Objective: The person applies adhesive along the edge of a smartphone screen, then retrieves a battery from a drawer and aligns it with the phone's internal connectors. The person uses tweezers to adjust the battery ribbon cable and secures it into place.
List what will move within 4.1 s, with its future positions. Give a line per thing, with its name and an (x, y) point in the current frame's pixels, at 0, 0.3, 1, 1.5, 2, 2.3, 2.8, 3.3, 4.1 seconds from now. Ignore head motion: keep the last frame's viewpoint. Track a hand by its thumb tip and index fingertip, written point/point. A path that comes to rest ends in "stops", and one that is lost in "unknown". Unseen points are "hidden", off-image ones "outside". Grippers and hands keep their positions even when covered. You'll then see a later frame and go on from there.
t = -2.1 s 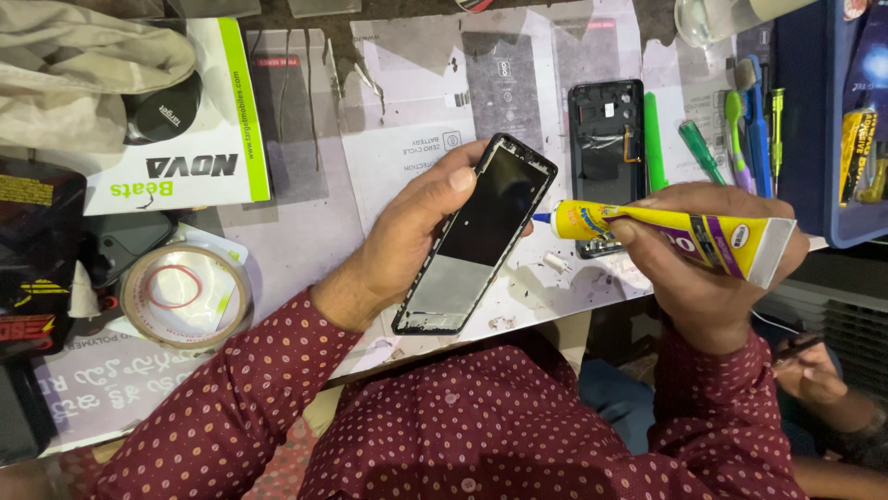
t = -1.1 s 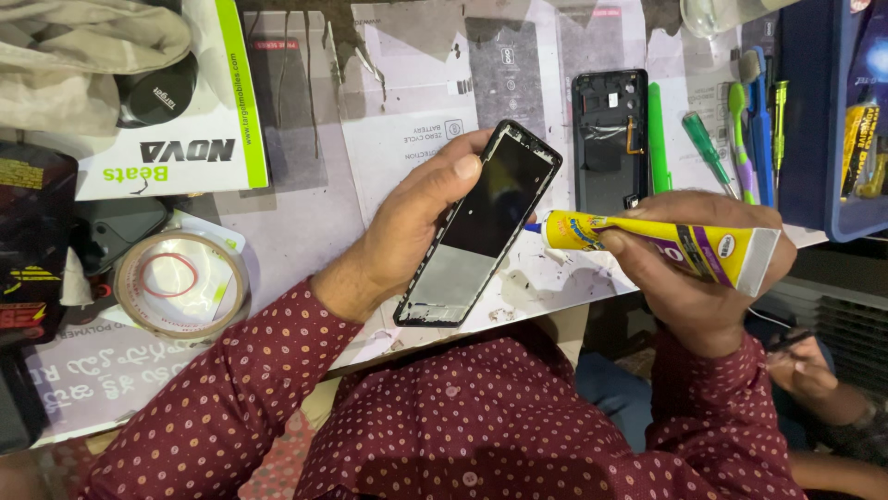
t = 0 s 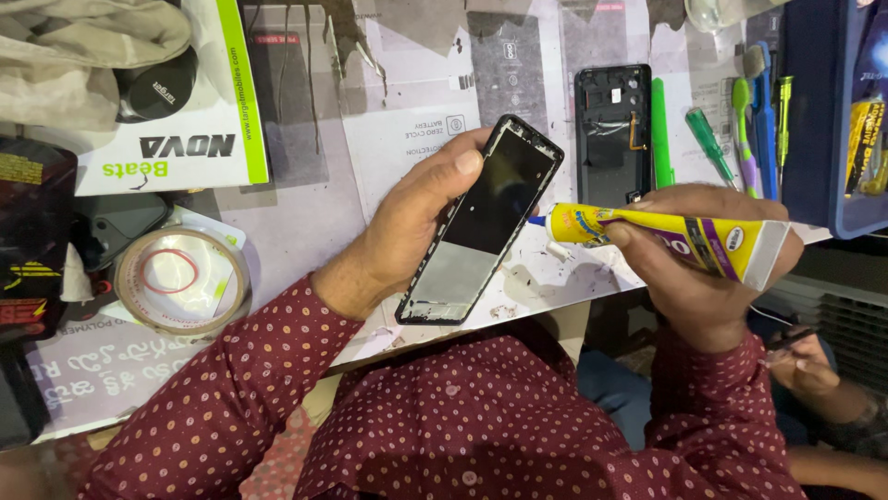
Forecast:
yellow adhesive tube: (667, 236) (657, 243) (652, 246) (644, 252) (655, 245) (657, 244) (641, 257) (651, 251) (649, 255)
right hand: (614, 215)/(642, 202) (610, 225)/(638, 207) (607, 233)/(635, 211) (596, 237)/(622, 220) (609, 236)/(635, 219) (608, 232)/(634, 214) (598, 246)/(623, 227) (606, 236)/(631, 216) (599, 242)/(625, 226)

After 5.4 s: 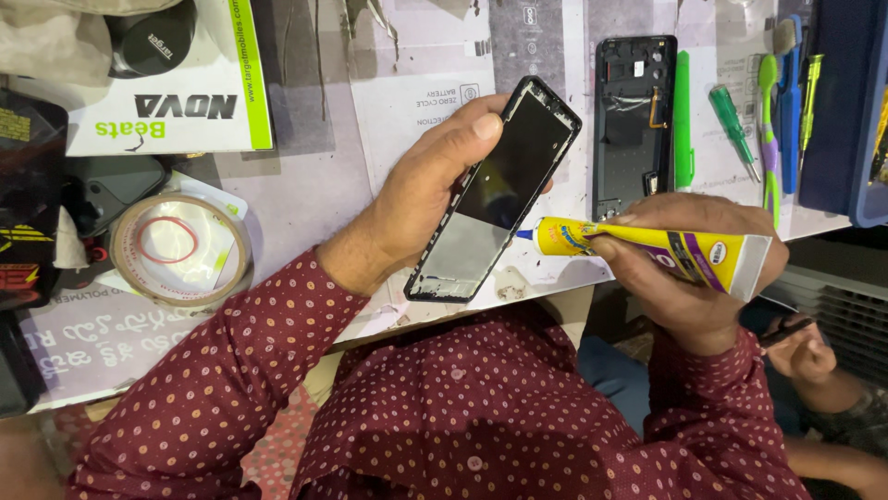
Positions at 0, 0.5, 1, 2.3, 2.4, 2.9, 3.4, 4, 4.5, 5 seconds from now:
yellow adhesive tube: (651, 249) (655, 244) (652, 248) (658, 242) (656, 246) (647, 258) (635, 261) (636, 263) (625, 272) (630, 271)
right hand: (601, 232)/(627, 212) (611, 233)/(636, 214) (608, 231)/(630, 215) (607, 227)/(636, 210) (609, 233)/(633, 215) (596, 244)/(622, 221) (589, 248)/(611, 230) (584, 248)/(606, 230) (576, 259)/(598, 241) (583, 255)/(604, 238)

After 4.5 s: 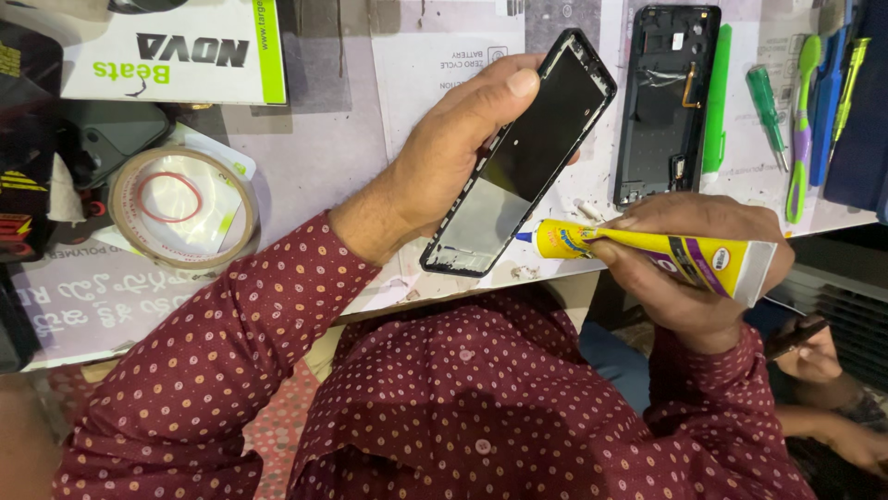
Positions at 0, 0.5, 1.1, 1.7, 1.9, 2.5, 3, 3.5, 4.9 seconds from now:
yellow adhesive tube: (653, 253) (659, 252) (652, 257) (674, 240) (668, 241) (672, 236) (642, 257) (641, 261) (630, 264)
right hand: (601, 237)/(626, 220) (610, 233)/(634, 217) (603, 243)/(626, 227) (619, 223)/(650, 204) (614, 223)/(645, 207) (619, 218)/(648, 201) (591, 244)/(613, 224) (587, 246)/(612, 229) (587, 257)/(606, 237)

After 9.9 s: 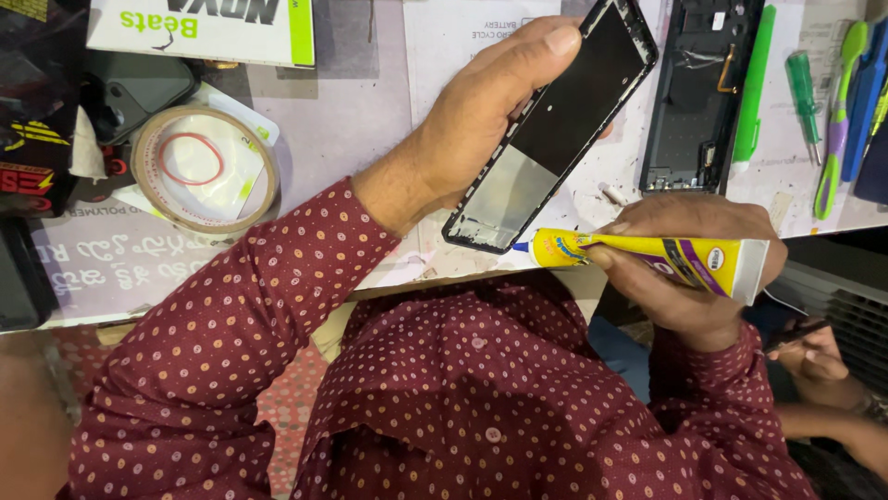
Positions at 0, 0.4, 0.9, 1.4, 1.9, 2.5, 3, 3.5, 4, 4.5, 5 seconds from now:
yellow adhesive tube: (648, 257) (644, 261) (639, 264) (637, 264) (631, 263) (633, 265) (641, 262) (628, 261) stops
right hand: (600, 244)/(620, 222) (589, 249)/(607, 234) (584, 250)/(604, 230) (581, 251)/(600, 232) (575, 252)/(598, 231) (580, 253)/(603, 229) (587, 251)/(607, 226) (571, 252)/(593, 229) (569, 249)/(592, 224) (570, 251)/(595, 226) (575, 258)/(596, 228)

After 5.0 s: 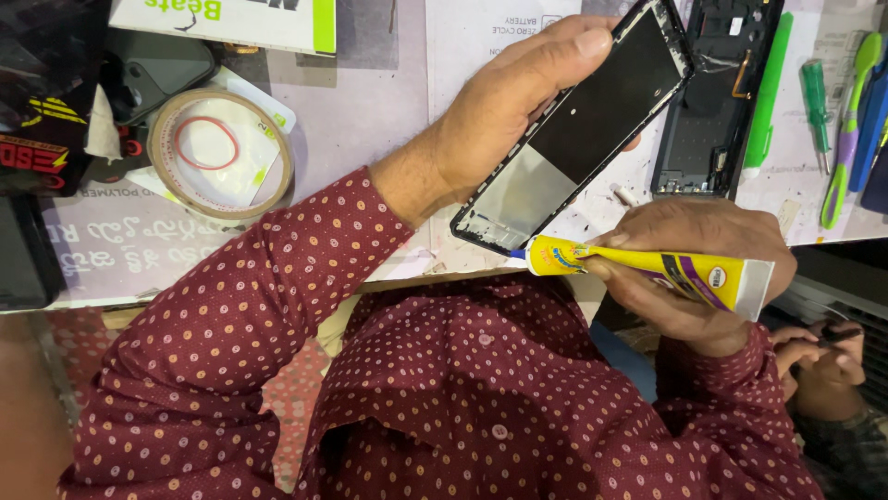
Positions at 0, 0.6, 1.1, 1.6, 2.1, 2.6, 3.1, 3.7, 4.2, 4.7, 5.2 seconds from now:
smartphone screen panel: (572, 126) (573, 126) (573, 129) (571, 128) (573, 129) (576, 125) (581, 128) (581, 126) (572, 118) (579, 106) (573, 116)
yellow adhesive tube: (649, 269) (646, 263) (640, 260) (633, 254) (625, 249) (622, 250) (616, 247) (619, 237) (848, 181) (831, 189) (814, 199)
left hand: (588, 42)/(639, 55) (589, 46)/(639, 51) (592, 41)/(638, 48) (590, 37)/(641, 50) (593, 34)/(645, 55) (592, 33)/(642, 64) (596, 38)/(653, 59) (600, 34)/(653, 48) (581, 11)/(663, 65) outside/(683, 27) outside/(681, 46)
right hand: (593, 258)/(616, 229) (586, 249)/(612, 223) (574, 248)/(604, 220) (571, 239)/(599, 213) (564, 236)/(582, 208) (561, 238)/(582, 205) (550, 237)/(572, 202) (557, 231)/(580, 199) (876, 181)/(835, 147) outside/(858, 168) (887, 195)/(842, 179)

